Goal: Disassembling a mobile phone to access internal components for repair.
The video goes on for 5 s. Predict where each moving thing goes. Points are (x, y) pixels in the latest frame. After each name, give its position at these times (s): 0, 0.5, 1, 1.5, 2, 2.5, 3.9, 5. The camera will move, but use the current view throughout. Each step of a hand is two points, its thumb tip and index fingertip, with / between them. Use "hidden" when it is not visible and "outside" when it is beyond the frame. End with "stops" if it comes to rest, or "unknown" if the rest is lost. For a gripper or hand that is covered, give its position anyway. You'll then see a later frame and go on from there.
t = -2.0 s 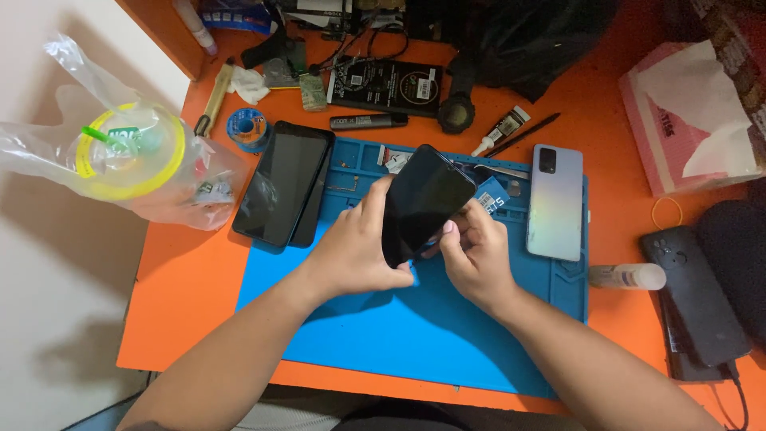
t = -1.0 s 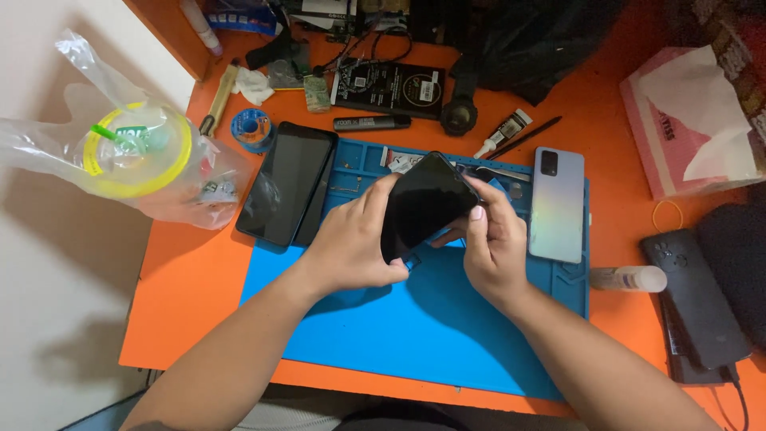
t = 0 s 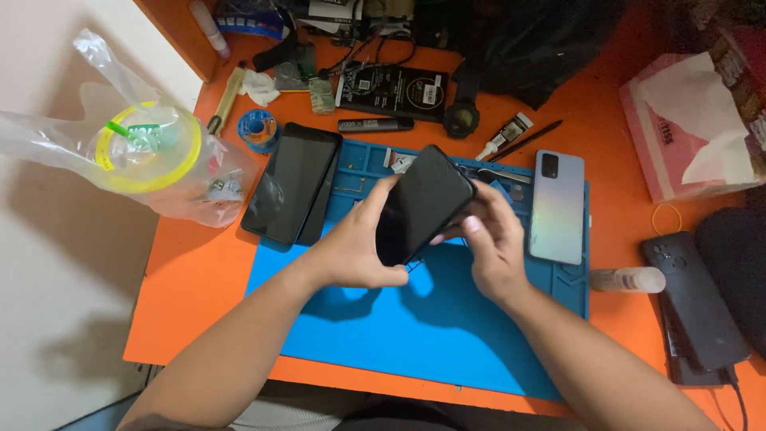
black phone body with screen and battery: (421, 205) (386, 184) (376, 189) (382, 187) (403, 196) (396, 195) (376, 201) (389, 204)
black phone back cover with copper patch: (445, 213) (414, 184) (403, 184) (408, 188) (423, 197) (413, 188) (442, 178) (450, 178)
left hand: (403, 272)/(404, 176) (403, 247)/(383, 160) (394, 253)/(388, 166) (404, 246)/(389, 163) (421, 254)/(416, 186) (404, 233)/(416, 187) (400, 221)/(413, 229) (433, 246)/(424, 208)
right hand: (468, 220)/(455, 184) (409, 258)/(415, 207) (416, 246)/(418, 207) (413, 250)/(415, 226) (408, 268)/(420, 247) (418, 252)/(421, 225) (425, 224)/(464, 173) (412, 241)/(439, 178)

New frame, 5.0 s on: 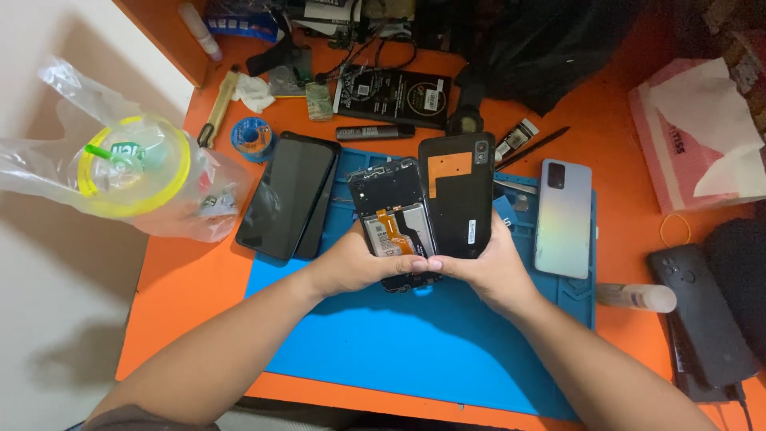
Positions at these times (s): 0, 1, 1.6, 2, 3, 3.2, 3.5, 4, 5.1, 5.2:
black phone body with screen and battery: (394, 221) (380, 202) (368, 212) (386, 227) (375, 219) (374, 218) (390, 221) (338, 210) (425, 246) (436, 257)
black phone back cover with copper patch: (457, 195) (489, 181) (443, 200) (444, 221) (425, 225) (432, 210) (400, 216) stops
left hand: (440, 268)/(429, 224) (402, 212)/(408, 201) (345, 199)/(390, 193) (399, 222)/(416, 199) (360, 204)/(400, 195) (364, 207)/(401, 191) (391, 225)/(409, 195) (341, 203)/(345, 162) (418, 323)/(419, 219) (390, 340)/(400, 192)
right hand: (417, 261)/(446, 192) (480, 200)/(497, 179) (455, 228)/(468, 188) (440, 227)/(442, 197) (414, 274)/(419, 252) (434, 252)/(435, 241) (417, 275)/(442, 235) (415, 294)/(415, 289) (422, 284)/(457, 211) (426, 285)/(474, 202)

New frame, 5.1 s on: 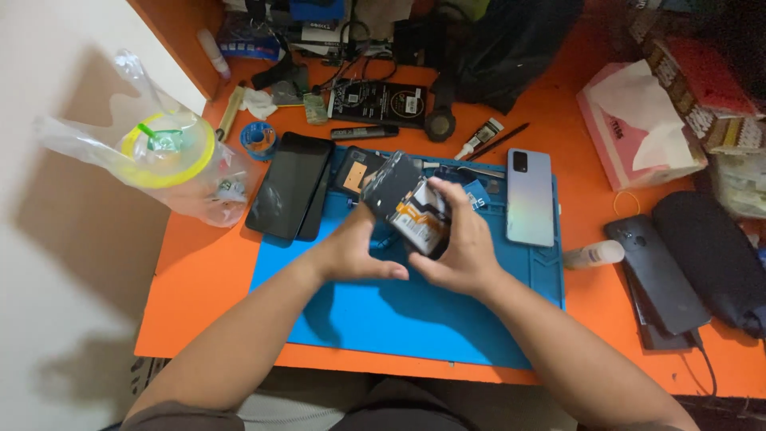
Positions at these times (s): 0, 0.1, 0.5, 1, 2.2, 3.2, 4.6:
black phone body with screen and battery: (409, 205) (418, 209) (391, 292) (391, 282) (402, 285) (395, 283) (391, 287)
small silver screwdriver with blue cap: hidden hidden hidden (377, 207) (414, 215) (453, 230) (431, 247)
left hand: (408, 279)/(405, 195) (384, 281)/(388, 167) (372, 207)/(365, 203) (374, 211)/(373, 202) (421, 241)/(420, 204) (407, 307)/(414, 244) (414, 303)/(411, 245)
right hand: (410, 249)/(435, 179) (413, 246)/(447, 170) (408, 319)/(387, 263) (402, 311)/(384, 255) (431, 215)/(423, 210) (433, 235)/(449, 223) (420, 244)/(438, 245)

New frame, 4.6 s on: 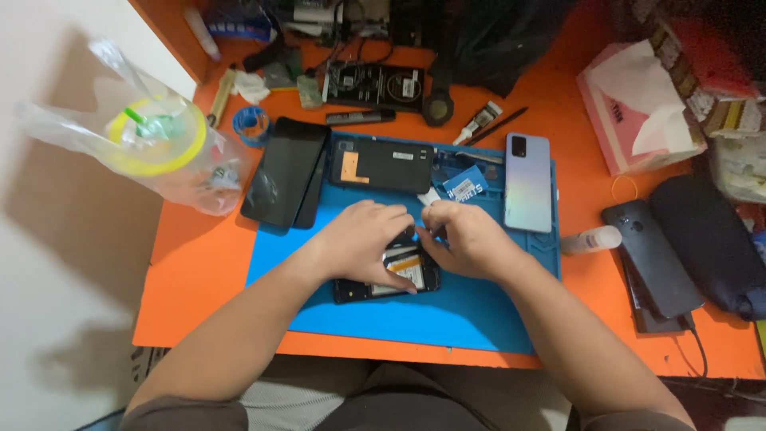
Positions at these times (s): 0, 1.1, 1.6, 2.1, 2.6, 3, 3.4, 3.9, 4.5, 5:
left hand: (412, 290)/(409, 232) (405, 294)/(392, 251) (407, 294)/(392, 247) (407, 293)/(404, 240) (408, 293)/(405, 238) (408, 294)/(410, 233) (407, 293)/(406, 236) (407, 296)/(407, 238) (406, 294)/(409, 234) (406, 294)/(399, 240)
right hand: (418, 231)/(436, 232) (426, 233)/(435, 239) (425, 231)/(432, 230) (430, 228)/(427, 228) (428, 223)/(430, 217) (432, 229)/(436, 233) (433, 230)/(434, 223) (438, 243)/(421, 222) (442, 234)/(429, 218) (445, 239)/(425, 219)

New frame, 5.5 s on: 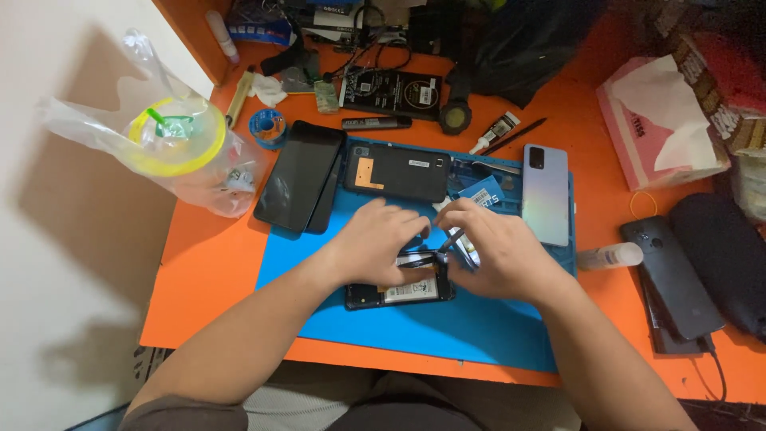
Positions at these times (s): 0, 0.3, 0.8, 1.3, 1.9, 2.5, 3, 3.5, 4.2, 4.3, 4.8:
small silver screwdriver with blue cap: (451, 241) (455, 240) (457, 242) (468, 223) (472, 212) (466, 214) (480, 226) (471, 242) (458, 248) (459, 247) (459, 235)
left hand: (433, 277)/(424, 238) (410, 238)/(412, 206) (419, 245)/(420, 219) (428, 264)/(431, 240) (433, 249)/(431, 241) (432, 237)/(427, 236) (434, 304)/(429, 244) (429, 310)/(433, 245) (431, 307)/(425, 253) (430, 307)/(424, 254) (423, 296)/(422, 247)
right hand: (453, 259)/(439, 229) (447, 252)/(440, 226) (452, 241)/(444, 223) (459, 229)/(471, 214) (461, 213)/(481, 196) (457, 215)/(474, 202) (460, 217)/(481, 222) (456, 229)/(474, 239) (462, 254)/(461, 252) (462, 254)/(463, 249) (464, 240)/(458, 213)

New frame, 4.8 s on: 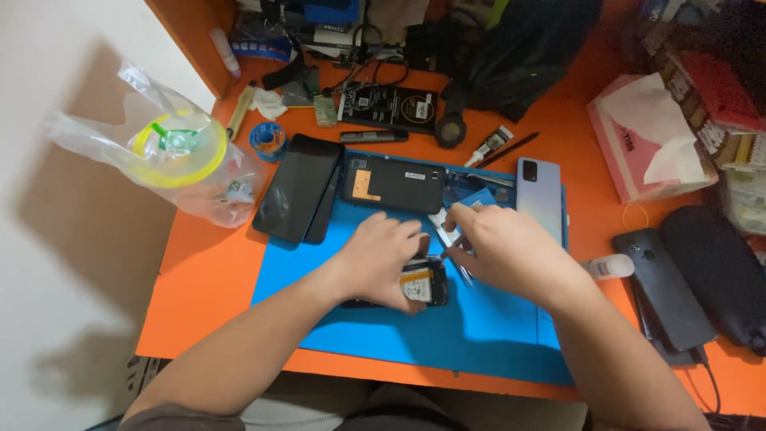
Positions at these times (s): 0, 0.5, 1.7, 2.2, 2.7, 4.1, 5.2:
small silver screwdriver with blue cap: (452, 245) (439, 238) (449, 242) (456, 226) (482, 222) (463, 211) (448, 252)
left hand: (418, 306)/(417, 257) (418, 299)/(414, 250) (430, 275)/(418, 245) (431, 262)/(423, 245) (432, 250)/(432, 245) (430, 236)/(426, 237) (433, 304)/(428, 243)
right hand: (457, 250)/(452, 224) (448, 248)/(431, 223) (456, 243)/(442, 231) (452, 227)/(449, 228) (471, 234)/(473, 231) (449, 218)/(456, 216) (458, 255)/(451, 256)

